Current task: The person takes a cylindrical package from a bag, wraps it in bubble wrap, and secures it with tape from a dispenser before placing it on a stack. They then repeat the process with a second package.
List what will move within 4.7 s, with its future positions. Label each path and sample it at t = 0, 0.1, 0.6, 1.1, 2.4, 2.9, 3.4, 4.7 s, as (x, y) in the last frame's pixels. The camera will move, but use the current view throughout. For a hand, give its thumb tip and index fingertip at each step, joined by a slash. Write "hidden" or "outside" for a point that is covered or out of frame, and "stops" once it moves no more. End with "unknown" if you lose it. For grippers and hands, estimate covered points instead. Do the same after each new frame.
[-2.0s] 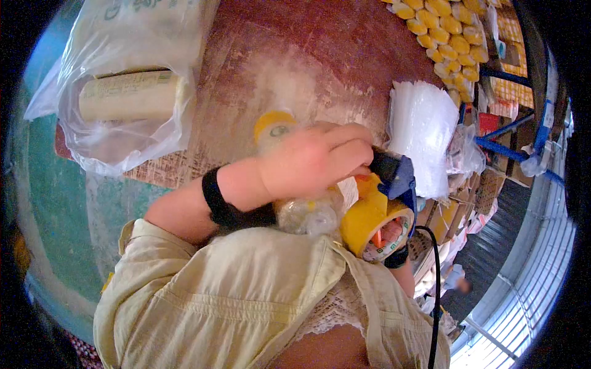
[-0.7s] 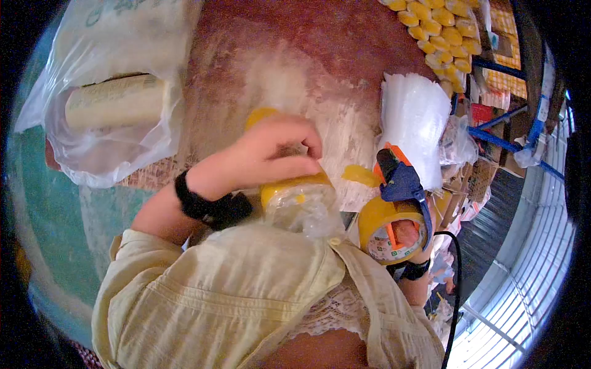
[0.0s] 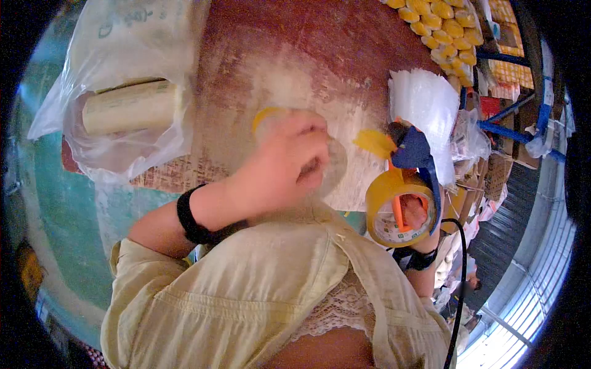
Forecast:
yellow-taped wrapped cylindrical package: (297, 157) (300, 156) (289, 150) (281, 151) (325, 104) (338, 102) (303, 79) (306, 99)
blue and orange tape dispenser: (404, 183) (402, 178) (361, 182) (357, 180) (333, 168) (334, 161) (365, 87) (286, 185)
left hand: (315, 169)/(319, 156) (314, 155)/(316, 139) (300, 139)/(305, 109) (303, 179)/(322, 114) (333, 97)/(346, 73) (311, 112)/(361, 91) (325, 46)/(333, 25) (269, 105)/(306, 109)
right hand: (436, 185)/(412, 176) (435, 188)/(413, 176) (395, 191)/(372, 183) (399, 175)/(369, 183) (351, 187)/(333, 173) (356, 174)/(336, 161) (384, 82)/(370, 79) (300, 182)/(285, 186)

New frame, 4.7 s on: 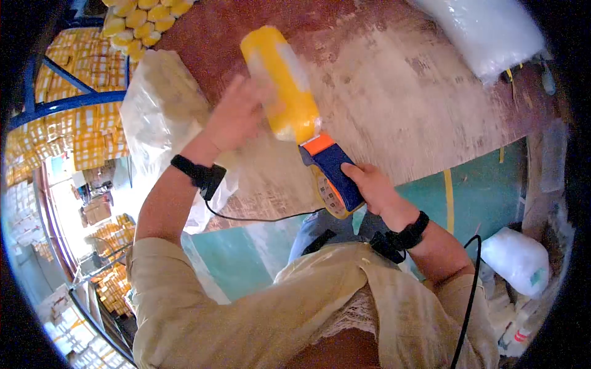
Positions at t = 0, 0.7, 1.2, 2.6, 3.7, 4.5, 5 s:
yellow-taped wrapped cylindrical package: (281, 85) (323, 77) (326, 87) (332, 118) (379, 124) (364, 111) (311, 119)
blue and orange tape dispenser: (332, 175) (362, 150) (288, 157) (292, 199) (305, 184) (400, 198) (439, 155)
left hand: (259, 117)/(280, 95) (315, 102)/(341, 64) (308, 89)/(338, 58) (310, 96)/(309, 89) (353, 115)/(374, 84) (319, 112)/(355, 75) (327, 131)/(335, 85)
right hand: (344, 164)/(338, 175) (380, 151)/(366, 150) (307, 149)/(288, 148) (309, 193)/(292, 196) (328, 183)/(306, 178) (405, 216)/(401, 209) (431, 178)/(449, 174)

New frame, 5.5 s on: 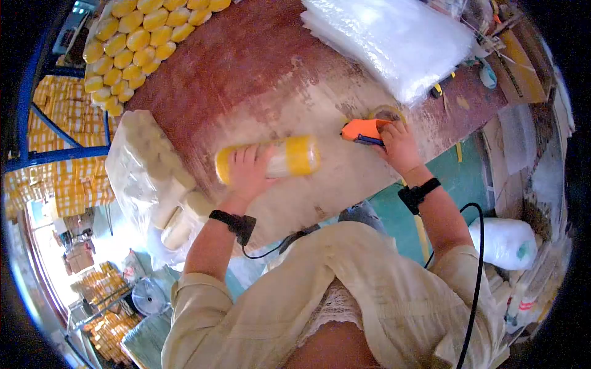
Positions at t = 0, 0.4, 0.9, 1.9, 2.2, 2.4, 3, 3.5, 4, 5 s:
yellow-taped wrapped cylindrical package: (268, 160) (264, 160) (261, 156) (94, 8) (90, 3) (88, 20) (95, 11) (95, 11) hidden hidden
beige cylindrical package with green lettering: (178, 229) (178, 229) (178, 229) (178, 229) (178, 229) (178, 229) (178, 229) (175, 228) (158, 226) (154, 239)
left hand: (275, 177)/(271, 146) (250, 171)/(238, 142) (216, 156)/(219, 145) (184, 219)/(186, 209) (184, 216)/(185, 205) (181, 210)/(183, 199) (181, 219)/(179, 210) (166, 234)/(164, 234) (155, 240)/(147, 234) (186, 232)/(154, 223)
right hand: (379, 149)/(383, 133) (339, 170)/(336, 144) (289, 143)/(298, 124) (99, 4)/outside (94, 4)/outside (91, 29)/(90, 5) (156, 199)/(137, 193) (189, 218)/(178, 205) (189, 220)/(170, 206) (183, 230)/(168, 222)

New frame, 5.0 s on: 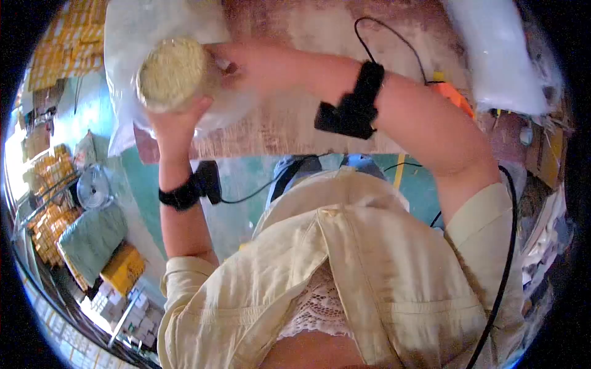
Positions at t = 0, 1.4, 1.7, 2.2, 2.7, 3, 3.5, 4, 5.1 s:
beige cylindrical package with green lettering: (174, 76) (351, 66) (376, 66) (397, 67) (397, 67) (397, 67) (397, 67) (397, 67) (365, 80)
clear bubble wrap sleeve: hidden hidden hidden (523, 60) (532, 79) (525, 70) hidden (534, 119) (228, 73)
left hand: (208, 96)/(159, 69) (336, 38)/(307, 18) (362, 37)/(337, 6) (315, 70)/(299, 45) (445, 96)/(450, 75) (525, 130)/(543, 114) (503, 110)/(514, 91) (521, 145)/(518, 121) (237, 103)/(233, 99)
right hand: (217, 86)/(195, 67) (408, 230)/(409, 231) (514, 168)/(522, 166) (538, 110)/(537, 107) (553, 114)/(553, 112) (547, 98)/(546, 94) unknown

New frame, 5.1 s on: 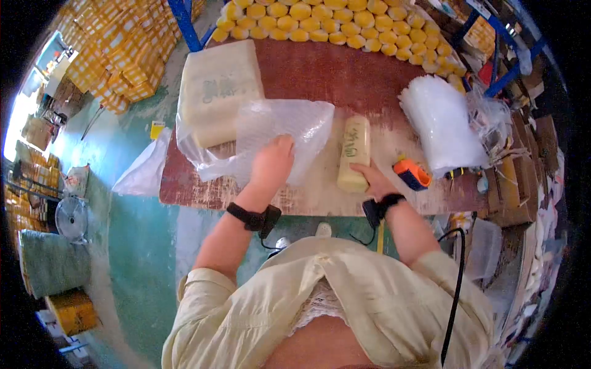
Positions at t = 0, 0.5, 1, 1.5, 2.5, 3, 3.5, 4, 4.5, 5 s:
beige cylindrical package with green lettering: (355, 153) (386, 180) (374, 155) (331, 159) (323, 170) (337, 146) (311, 157) (322, 165) (344, 145) (343, 168)
clear bubble wrap sleeve: (282, 137) (361, 119) (346, 107) (311, 131) (313, 140) (309, 113) (323, 131) (320, 151) (348, 136) (348, 167)
left hand: (291, 149)/(289, 147) (345, 131)/(345, 133) (344, 146)/(348, 137) (337, 180)/(340, 175) (321, 179)/(320, 179) (301, 159)/(313, 148) (305, 141)/(308, 136) (289, 180)/(301, 171) (318, 120)/(340, 106) (324, 148)/(326, 148)
right hand: (353, 164)/(353, 157) (413, 210)/(397, 181) (392, 177)/(379, 164) (350, 177)/(357, 167) (339, 170)/(340, 171) (351, 125)/(360, 130) (325, 123)/(327, 130) (342, 148)/(346, 151) (370, 113)/(385, 102) (405, 178)/(411, 174)

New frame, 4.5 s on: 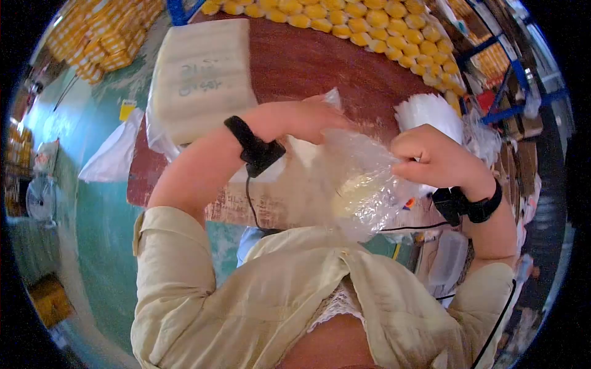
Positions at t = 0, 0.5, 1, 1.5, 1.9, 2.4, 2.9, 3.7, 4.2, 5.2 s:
blue and orange tape dispenser: (408, 202) (408, 202) (408, 202) (408, 202) (408, 202) (401, 192) (400, 192) (357, 182) (362, 148) (361, 167)
beige cylindrical package with green lettering: (349, 184) (336, 197) (318, 176) (318, 168) (331, 165) (336, 159) (338, 159) (335, 139) (340, 113) (331, 133)
clear bubble wrap sleeve: (356, 175) (342, 197) (322, 177) (319, 170) (335, 166) (339, 161) (339, 159) (335, 139) (339, 112) (333, 134)
left hand: (319, 141)/(348, 130) (317, 167)/(319, 167) (313, 159)/(316, 153) (284, 155)/(289, 143) (315, 178)/(331, 165) (323, 169)/(342, 162) (328, 165)/(348, 160) (332, 151)/(344, 132) (327, 126)/(352, 116) (325, 144)/(342, 128)
right hand: (397, 171)/(415, 161) (400, 218)/(407, 215) (340, 179)/(340, 167) (348, 170)/(346, 164) (351, 187)/(348, 182) (400, 205)/(409, 197) (397, 203)/(407, 195) (358, 183)/(352, 186) (366, 148)/(359, 151) (367, 161)/(359, 166)

